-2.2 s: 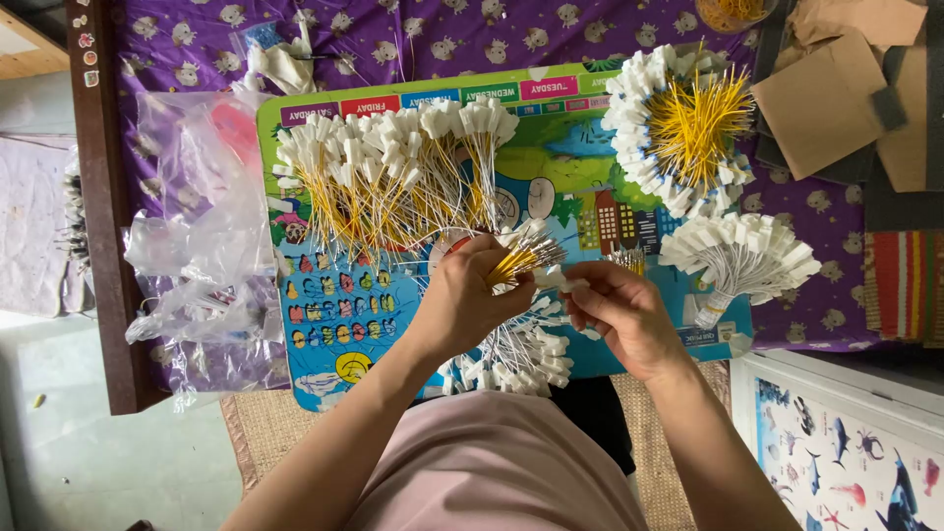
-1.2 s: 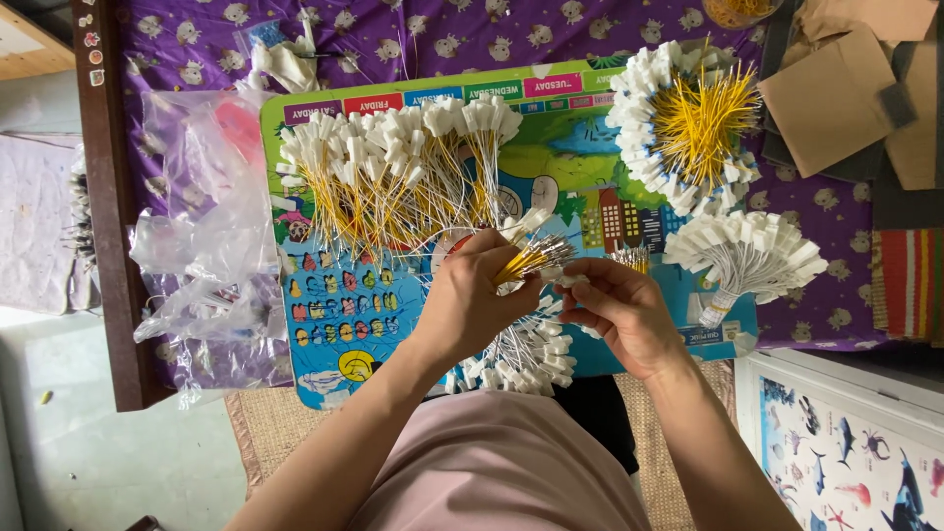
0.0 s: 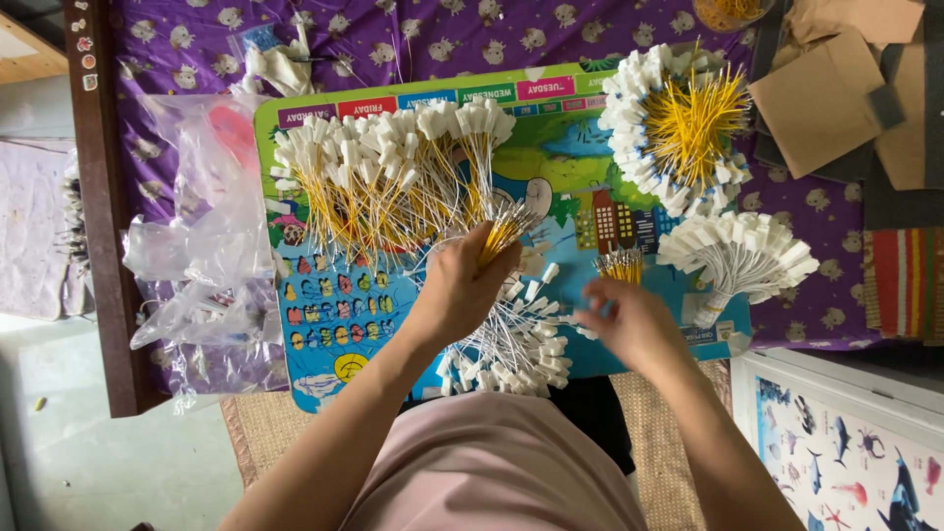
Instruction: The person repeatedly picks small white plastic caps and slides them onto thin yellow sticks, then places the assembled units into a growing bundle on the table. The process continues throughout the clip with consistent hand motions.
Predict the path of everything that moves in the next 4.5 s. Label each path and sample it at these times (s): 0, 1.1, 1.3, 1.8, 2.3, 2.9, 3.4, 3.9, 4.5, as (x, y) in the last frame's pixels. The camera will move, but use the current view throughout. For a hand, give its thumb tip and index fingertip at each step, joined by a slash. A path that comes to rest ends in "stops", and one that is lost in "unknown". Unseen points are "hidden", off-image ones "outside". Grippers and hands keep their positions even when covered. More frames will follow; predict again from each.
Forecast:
bunch of yellow and white wires: (499, 239) (533, 265) (525, 260) (462, 222) (491, 235) (504, 244) (515, 252) (470, 220) (502, 246)
left hand: (512, 256)/(500, 264) (554, 289)/(531, 294) (542, 277)/(520, 287) (495, 235)/(481, 264) (513, 261)/(494, 273) (518, 267)/(496, 287) (533, 267)/(510, 284) (490, 234)/(483, 245) (525, 271)/(499, 286)
right hand: (581, 323)/(585, 300) (566, 278)/(553, 283) (564, 272)/(550, 277) (541, 262)/(541, 254) (556, 260)/(543, 251) (563, 257)/(554, 252) (552, 263)/(543, 265) (574, 273)/(553, 259) (568, 262)/(556, 259)

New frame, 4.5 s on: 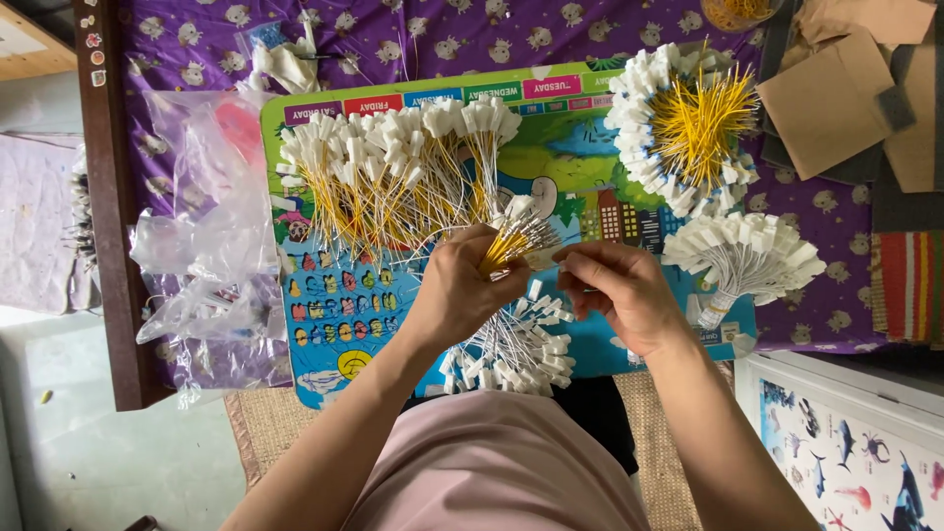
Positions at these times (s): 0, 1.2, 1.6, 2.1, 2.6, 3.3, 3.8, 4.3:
bunch of yellow and white wires: (506, 245) (528, 262) (493, 233) (501, 245) (511, 250) (522, 255) (523, 251) (481, 220)
left hand: (529, 270)/(502, 285) (529, 282)/(530, 266) (508, 257)/(501, 250) (518, 264)/(495, 285) (529, 272)/(505, 292) (540, 275)/(514, 301) (539, 270)/(507, 294) (506, 233)/(495, 233)
right hand: (572, 262)/(560, 258) (562, 266)/(548, 274) (569, 272)/(561, 274) (562, 284)/(554, 274) (568, 270)/(558, 272) (565, 272)/(555, 268) (564, 267)/(555, 267) (523, 266)/(520, 265)

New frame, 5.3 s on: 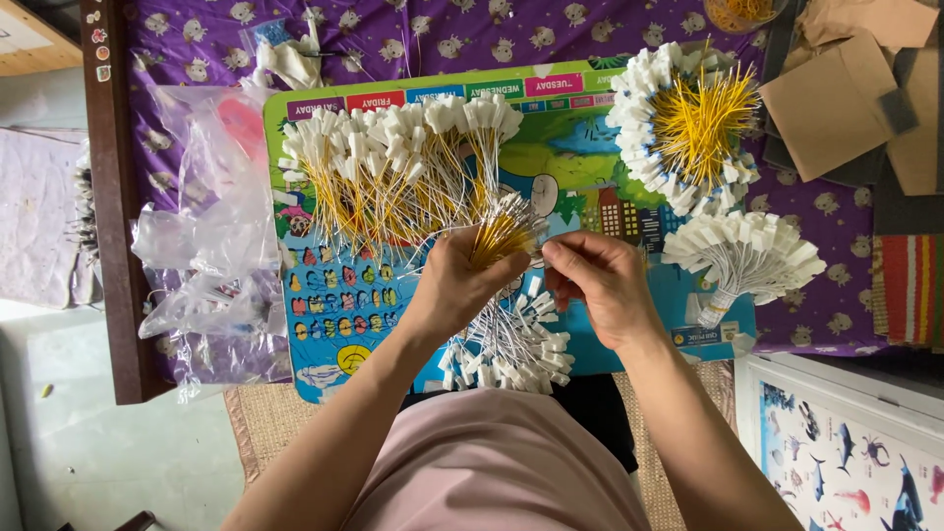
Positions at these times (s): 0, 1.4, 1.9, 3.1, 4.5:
bunch of yellow and white wires: (497, 237) (517, 237) (490, 224) (504, 246) (514, 244)
left hand: (531, 256)/(511, 274) (533, 256)/(514, 276) (509, 239)/(495, 262) (529, 269)/(496, 285) (534, 267)/(502, 284)
right hand: (550, 249)/(546, 253) (557, 247)/(544, 247) (543, 294)/(539, 291) (579, 250)/(566, 259) (573, 249)/(563, 252)

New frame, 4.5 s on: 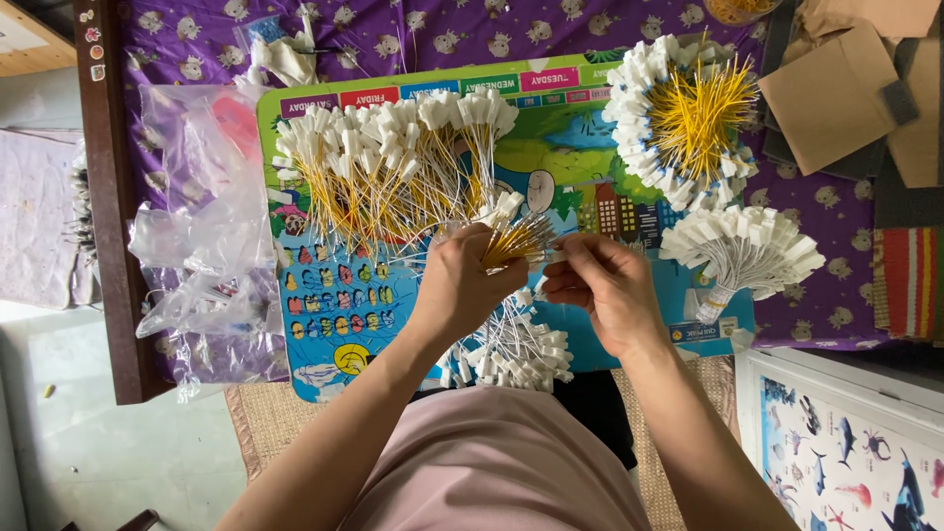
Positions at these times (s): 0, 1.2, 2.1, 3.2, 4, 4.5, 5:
bunch of yellow and white wires: (509, 240) (505, 235) (490, 226) (510, 235) (485, 216) (498, 233) (513, 235)
white wire with plastic cap: hidden hidden hidden hidden (537, 287) (550, 255) (551, 256)
left hand: (528, 263)/(497, 281) (532, 252)/(499, 278) (523, 249)/(506, 259) (526, 261)/(505, 280) (500, 229)/(490, 254) (516, 247)/(493, 272) (519, 258)/(498, 271)
right hand: (568, 245)/(558, 247) (548, 253)/(545, 257) (546, 270)/(543, 271) (554, 264)/(542, 250) (540, 290)/(533, 281) (562, 246)/(559, 254) (572, 244)/(562, 253)

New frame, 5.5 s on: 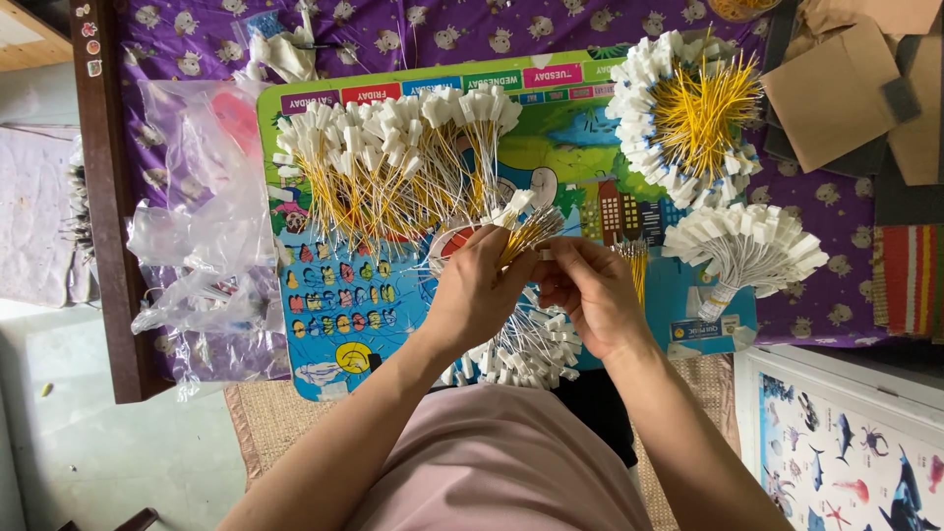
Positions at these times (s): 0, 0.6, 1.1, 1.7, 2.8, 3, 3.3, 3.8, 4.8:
bunch of yellow and white wires: (521, 236) (490, 217) (501, 225) (511, 234) (496, 221) (492, 224) (507, 235) (516, 245) (519, 239)
white wire with plastic cap: hidden hidden hidden hidden (548, 292) (557, 296) (548, 246) (551, 253) (544, 256)
left hand: (530, 256)/(511, 273) (514, 239)/(500, 261) (517, 258)/(503, 261) (525, 264)/(504, 276) (514, 239)/(501, 260) (514, 245)/(499, 263) (523, 260)/(501, 275) (530, 267)/(511, 282) (531, 267)/(510, 286)
right hand: (559, 244)/(543, 247) (551, 284)/(546, 269) (570, 265)/(561, 270) (570, 255)/(557, 251) (552, 295)/(551, 288) (545, 294)/(548, 291) (561, 249)/(558, 254) (571, 241)/(561, 238) (565, 243)/(554, 241)

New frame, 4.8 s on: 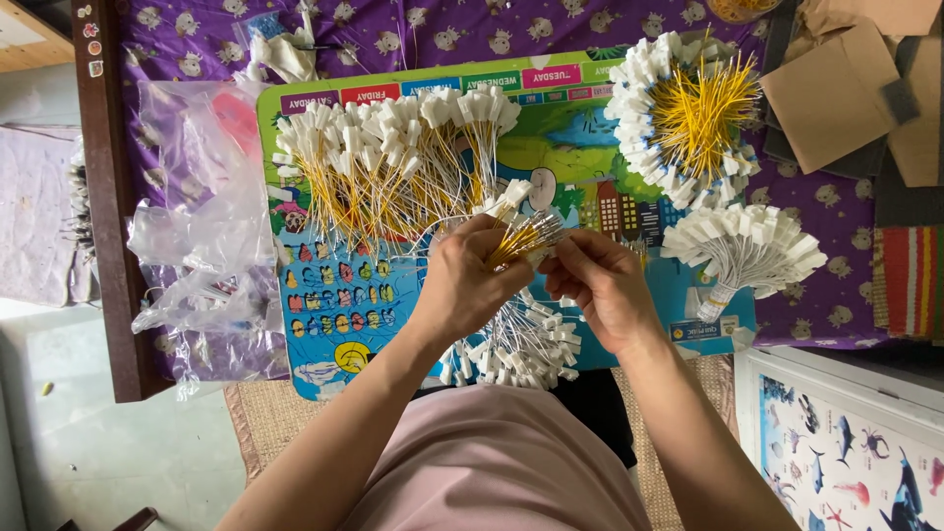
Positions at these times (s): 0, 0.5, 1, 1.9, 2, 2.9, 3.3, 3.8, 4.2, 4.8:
bunch of yellow and white wires: (518, 239) (518, 242) (518, 241) (496, 221) (498, 225) (513, 236) (518, 240) (524, 237) (502, 226) (510, 241)
white wire with plastic cap: (566, 302) (566, 302) (569, 302) (572, 301) (569, 296) (558, 256) (558, 256) (554, 258) hidden hidden
white wire with plastic cap: hidden hidden hidden hidden hidden hidden hidden hidden (586, 322) (550, 241)
left hand: (529, 267)/(509, 286) (529, 259)/(504, 281) (533, 263)/(505, 279) (521, 241)/(489, 261) (518, 248)/(484, 271) (525, 263)/(505, 282) (536, 264)/(515, 288) (537, 258)/(517, 274) (514, 242)/(498, 256) (526, 269)/(507, 275)
right hand: (563, 243)/(553, 242) (558, 244)/(549, 244) (553, 248)/(547, 249) (571, 304)/(578, 305) (558, 300)/(560, 289) (560, 265)/(554, 243) (555, 262)/(551, 242) (547, 266)/(541, 244) (585, 326)/(588, 322) (557, 248)/(552, 246)

